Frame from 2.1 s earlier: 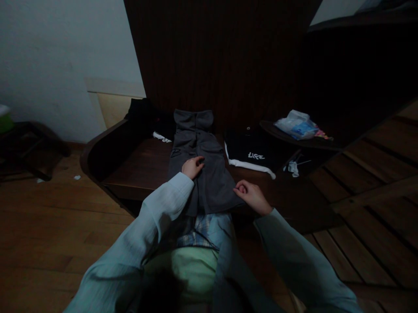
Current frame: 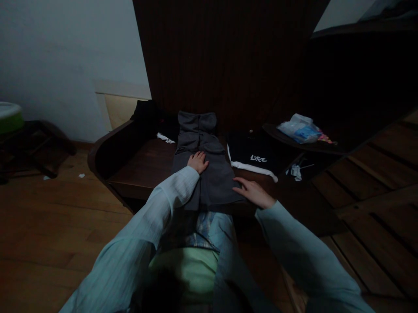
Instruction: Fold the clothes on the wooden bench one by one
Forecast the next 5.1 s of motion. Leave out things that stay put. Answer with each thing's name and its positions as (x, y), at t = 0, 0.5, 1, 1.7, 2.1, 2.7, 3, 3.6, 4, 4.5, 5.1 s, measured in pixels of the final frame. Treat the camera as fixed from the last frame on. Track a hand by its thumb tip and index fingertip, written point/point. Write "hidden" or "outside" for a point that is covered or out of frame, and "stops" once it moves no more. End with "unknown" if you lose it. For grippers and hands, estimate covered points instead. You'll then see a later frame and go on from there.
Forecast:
left hand: (209, 161)/(207, 155) (206, 154)/(205, 149) (199, 200)/(199, 177) (198, 191)/(201, 181) (200, 197)/(202, 183) (206, 197)/(205, 183) (198, 197)/(203, 185) (202, 199)/(208, 191) (200, 203)/(208, 194) (201, 203)/(208, 195) (171, 195)/(171, 193)
right hand: (234, 187)/(232, 182) (200, 176)/(202, 177) (208, 199)/(205, 189) (206, 199)/(202, 195) (210, 174)/(206, 178) (215, 195)/(211, 195) (218, 191)/(213, 190) (206, 168)/(204, 168) (196, 161)/(197, 159) (195, 157)/(194, 153) (195, 162)/(193, 161)

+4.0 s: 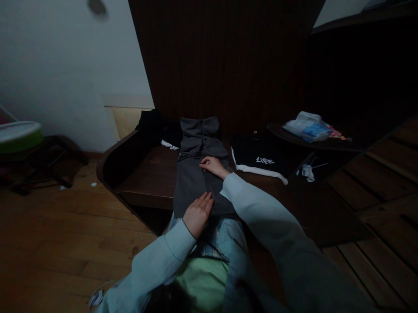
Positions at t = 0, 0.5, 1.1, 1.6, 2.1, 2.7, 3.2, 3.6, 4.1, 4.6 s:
gray T-shirt with black lettering: (204, 169) (203, 169) (203, 169) (203, 168) (203, 170) (203, 170) (204, 170) (206, 181) (205, 168) (204, 165)
left hand: (206, 210)/(213, 200) (206, 210)/(214, 202) (175, 203)/(176, 201) (180, 206)/(175, 214) (183, 210)/(177, 216) (177, 209)/(170, 195) (179, 222)/(185, 209) (170, 246)/(178, 237) (183, 169)/(182, 166) unknown
right hand: (200, 166)/(200, 165) (199, 162)/(198, 159) (199, 168)/(197, 167) (202, 167)/(197, 164) (196, 170)/(197, 161) (200, 179)/(200, 167) (246, 212)/(233, 203) (262, 237)/(248, 232) (234, 168)/(232, 167) (231, 171)/(231, 164)

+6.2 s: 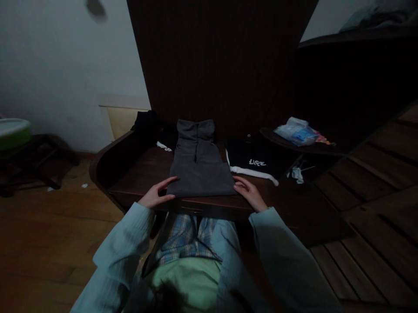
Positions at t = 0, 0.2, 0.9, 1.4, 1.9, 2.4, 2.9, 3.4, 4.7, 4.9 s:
left hand: (175, 195)/(177, 178) (175, 193)/(176, 178) (168, 188)/(168, 176) (175, 170)/(175, 162) (175, 168)/(173, 158) (173, 184)/(172, 175) (168, 192)/(171, 191) (195, 159)/(197, 159) (181, 157)/(179, 151) (177, 158)/(169, 154)
right hand: (234, 187)/(232, 178) (231, 192)/(229, 183) (233, 186)/(228, 178) (224, 174)/(221, 167) (222, 170)/(220, 161) (227, 186)/(227, 177) (230, 193)/(224, 192) (201, 159)/(198, 153) (209, 158)/(212, 154) (209, 158)/(215, 154)

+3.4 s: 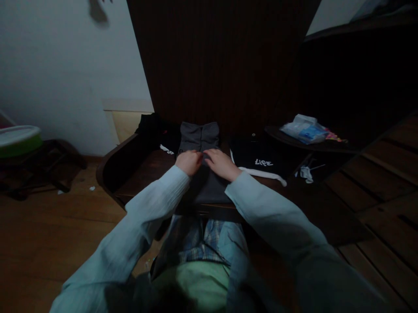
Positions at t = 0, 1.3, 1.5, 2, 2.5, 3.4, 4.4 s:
left hand: (200, 162)/(201, 161) (186, 160)/(183, 153) (181, 161)/(174, 157) (182, 160)/(179, 157) (181, 162)/(181, 155) (178, 159)/(174, 153) (173, 158)/(171, 153)
right hand: (206, 161)/(202, 155) (214, 159)/(217, 155) (214, 160)/(219, 156) (215, 152)/(217, 153) (214, 132)/(215, 130) (211, 150)/(208, 149) (209, 173)/(207, 162)

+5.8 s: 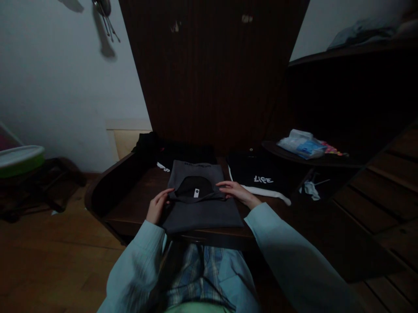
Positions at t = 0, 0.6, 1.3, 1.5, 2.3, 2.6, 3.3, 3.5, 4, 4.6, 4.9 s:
gray T-shirt with black lettering: (199, 195) (202, 199) (203, 200) (202, 199) (201, 201) (199, 199) (199, 200) (199, 199) (201, 200) (199, 186) (196, 192)
left hand: (168, 194)/(173, 190) (173, 211)/(176, 208) (173, 216)/(174, 215) (177, 220)/(176, 217) (173, 217)/(174, 217) (173, 184)/(171, 180) (178, 178)/(171, 173) (177, 184)/(166, 183) (177, 200)/(173, 186) (208, 229)/(204, 208) (180, 220)/(181, 209)
right hand: (218, 191)/(216, 186) (225, 201)/(222, 198) (228, 211)/(224, 206) (228, 216)/(225, 207) (228, 218)/(225, 213) (227, 217)/(222, 204) (227, 217)/(226, 204) (232, 211)/(240, 197) (222, 200)/(222, 199) (207, 156)/(204, 149) (202, 181)/(199, 180)

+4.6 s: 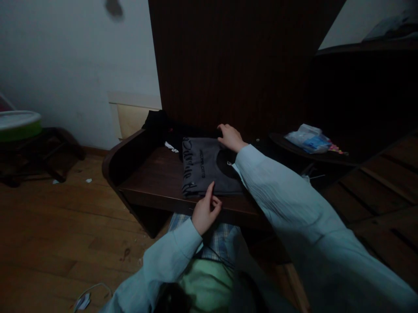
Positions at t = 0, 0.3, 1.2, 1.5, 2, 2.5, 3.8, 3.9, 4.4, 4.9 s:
gray T-shirt with black lettering: (210, 166) (209, 171) (211, 171) (210, 171) (211, 172) (210, 173) (209, 177) stops
left hand: (218, 203)/(215, 185) (194, 193)/(194, 184) (194, 183)/(197, 175) (193, 181)/(196, 174) (195, 188)/(194, 179) (195, 192)/(198, 189) (187, 197)/(191, 195) (186, 199)/(190, 197) (184, 199)/(190, 195) (186, 204)/(189, 198)
right hand: (220, 140)/(217, 132) (214, 161)/(211, 161) (205, 184)/(202, 187) (197, 190)/(192, 186) (208, 201)/(202, 193) (240, 182)/(245, 175) (234, 195)/(240, 200) (236, 196)/(241, 202) (246, 190)/(244, 195) (234, 193)/(240, 188)

